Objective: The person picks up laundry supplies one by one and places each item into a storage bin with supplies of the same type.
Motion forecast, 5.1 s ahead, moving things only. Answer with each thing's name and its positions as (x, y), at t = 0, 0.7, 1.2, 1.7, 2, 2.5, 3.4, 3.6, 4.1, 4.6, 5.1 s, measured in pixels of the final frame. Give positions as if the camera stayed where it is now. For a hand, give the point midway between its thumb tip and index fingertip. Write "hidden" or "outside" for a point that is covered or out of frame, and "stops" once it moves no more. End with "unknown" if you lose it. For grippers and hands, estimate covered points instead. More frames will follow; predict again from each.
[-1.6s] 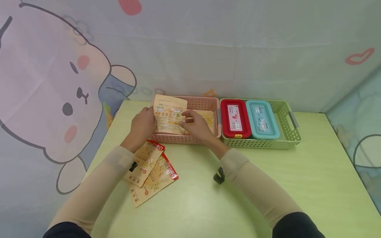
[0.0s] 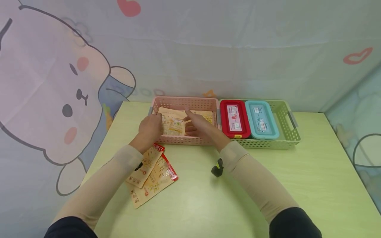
left hand: (160, 124) (161, 124) (162, 123) (162, 123) (164, 120) (164, 117) (162, 114) (157, 112) (138, 114) (131, 136) (143, 149)
right hand: (184, 115) (182, 118) (180, 120) (180, 120) (180, 121) (178, 123) (167, 134) (164, 139) (157, 152) (154, 158) (156, 158)

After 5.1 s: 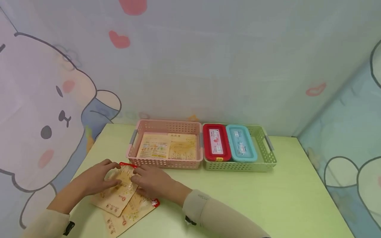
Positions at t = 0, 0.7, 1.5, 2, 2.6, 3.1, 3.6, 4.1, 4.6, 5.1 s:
yellow laundry supply pouch: (118, 190) (116, 188) (117, 187) (116, 185) (117, 178) (121, 169) (124, 166) (124, 166) (125, 166) (132, 156)
left hand: (125, 170) (117, 171) (113, 168) (111, 171) (110, 167) (115, 166) (119, 163) (119, 163) (120, 161) (120, 154)
right hand: (138, 179) (136, 183) (139, 185) (140, 183) (142, 178) (143, 170) (144, 167) (146, 168) (146, 167) (152, 162)

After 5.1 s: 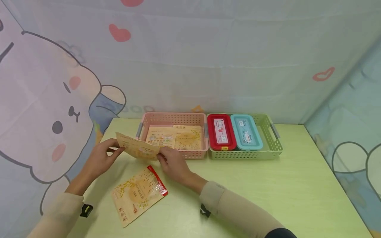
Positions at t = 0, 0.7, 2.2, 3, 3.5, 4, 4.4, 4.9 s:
yellow laundry supply pouch: (139, 147) (147, 133) (165, 115) (175, 118) (178, 118) (182, 119) (182, 122) (181, 123)
left hand: (127, 147) (133, 137) (151, 123) (161, 126) (164, 126) (168, 124) stops
right hand: (158, 154) (167, 139) (183, 120) (191, 120) (193, 121) (196, 121) (194, 122) (191, 125)

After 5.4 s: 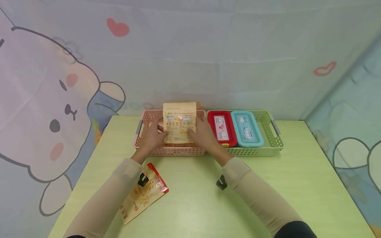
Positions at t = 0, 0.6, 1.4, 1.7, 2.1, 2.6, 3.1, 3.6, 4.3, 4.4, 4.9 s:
yellow laundry supply pouch: (180, 124) (180, 125) (182, 130) (182, 131) (182, 132) stops
left hand: (166, 123) (167, 125) (168, 129) (168, 132) (170, 132) (172, 133) (171, 132) (173, 129) (172, 136) (171, 137) (165, 146)
right hand: (189, 123) (189, 125) (185, 133) (185, 136) (185, 137) (184, 136) (184, 135) (181, 135) (179, 139) (178, 140) (172, 152)

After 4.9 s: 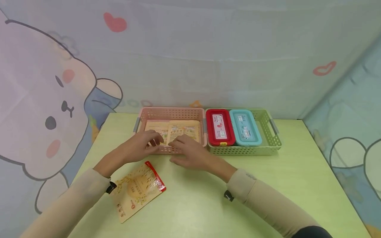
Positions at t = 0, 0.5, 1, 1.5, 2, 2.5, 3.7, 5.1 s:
yellow laundry supply pouch: (137, 190) (137, 190) (137, 190) (136, 190) (137, 191) (143, 187) (154, 183) (156, 157)
left hand: (163, 144) (160, 159) (143, 167) (134, 173) (137, 173) (143, 166) (150, 166) (152, 153)
right hand: (170, 151) (165, 162) (164, 172) (166, 181) (166, 183) (166, 176) (174, 174) (179, 159)

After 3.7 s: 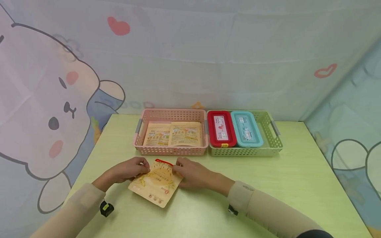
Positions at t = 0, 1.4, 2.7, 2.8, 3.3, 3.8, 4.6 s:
yellow laundry supply pouch: (157, 182) (158, 156) (159, 123) (159, 122) (158, 112) (158, 108) (159, 105)
left hand: (151, 166) (153, 154) (146, 125) (146, 123) (146, 117) (144, 115) (146, 112)
right hand: (175, 175) (180, 160) (176, 129) (176, 127) (174, 120) (175, 119) (175, 117)

